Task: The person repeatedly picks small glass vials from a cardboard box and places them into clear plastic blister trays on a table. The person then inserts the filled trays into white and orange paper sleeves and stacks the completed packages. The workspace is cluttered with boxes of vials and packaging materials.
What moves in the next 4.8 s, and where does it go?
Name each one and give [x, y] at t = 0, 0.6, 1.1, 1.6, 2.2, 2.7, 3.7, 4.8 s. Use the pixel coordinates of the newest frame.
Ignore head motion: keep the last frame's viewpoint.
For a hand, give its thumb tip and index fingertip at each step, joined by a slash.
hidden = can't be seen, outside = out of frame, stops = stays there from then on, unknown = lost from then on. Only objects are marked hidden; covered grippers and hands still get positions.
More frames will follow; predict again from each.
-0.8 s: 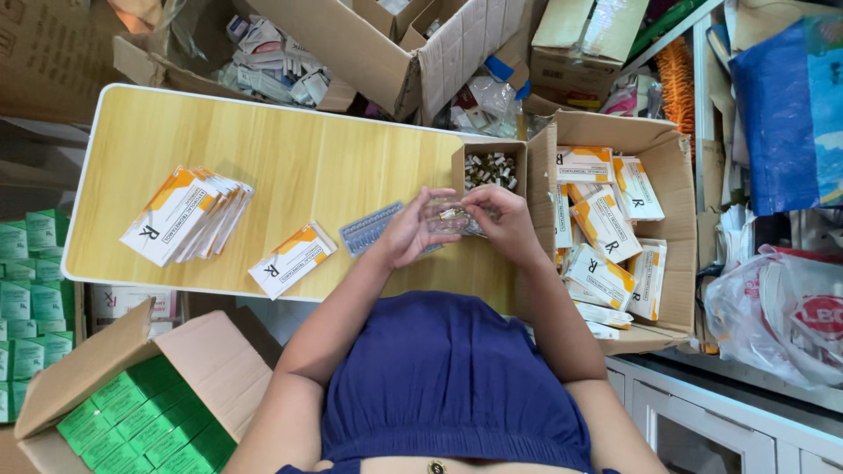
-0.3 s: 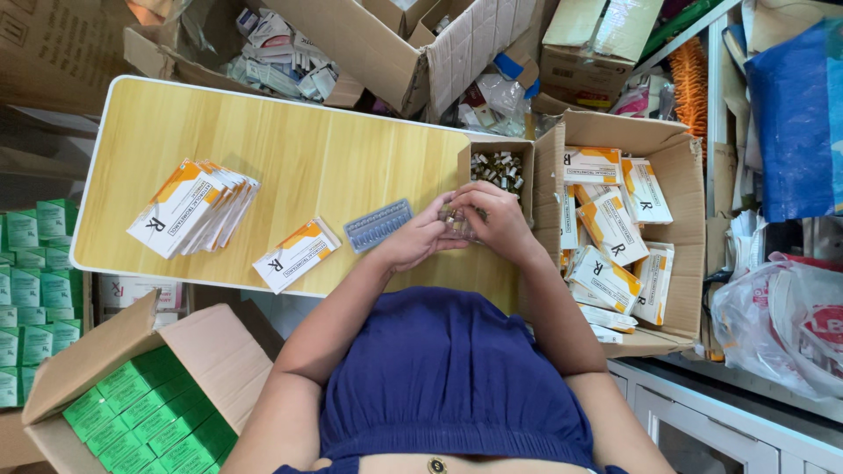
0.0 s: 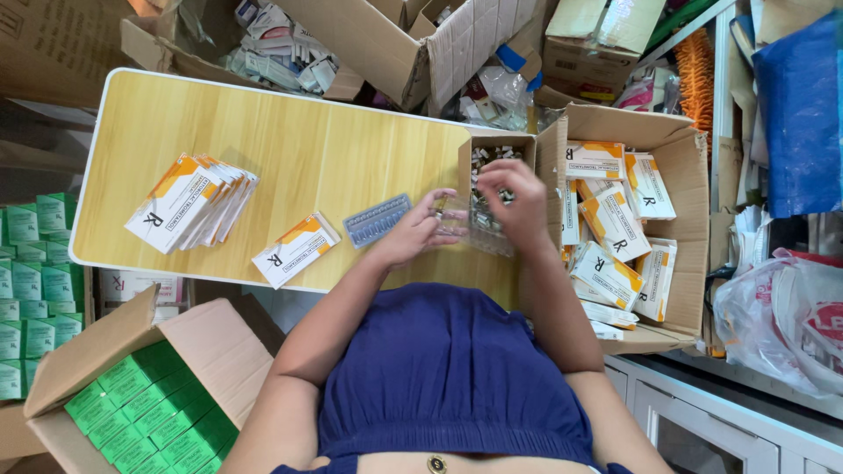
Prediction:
clear plastic blister tray: [472, 229] [436, 205] [443, 211] [437, 208] [433, 189] [441, 191] [434, 184] [435, 185]
small amber glass vial: [439, 215] [398, 201] hidden hidden hidden hidden hidden hidden
small amber glass vial: hidden hidden [427, 204] [410, 205] [405, 198] hidden hidden hidden
small amber glass vial: hidden hidden hidden [511, 172] [469, 190] [427, 205] hidden hidden
left hand: [436, 222]/[452, 194] [406, 208]/[406, 188] [431, 219]/[433, 190] [415, 218]/[414, 191] [417, 206]/[407, 182] [428, 209]/[414, 186] [419, 203]/[414, 183] [418, 201]/[413, 181]
right hand: [484, 185]/[485, 180] [488, 197]/[488, 194] [440, 203]/[438, 197] [510, 175]/[508, 171] [469, 195]/[471, 187] [435, 222]/[432, 209] [476, 188]/[477, 181] [498, 158]/[499, 150]

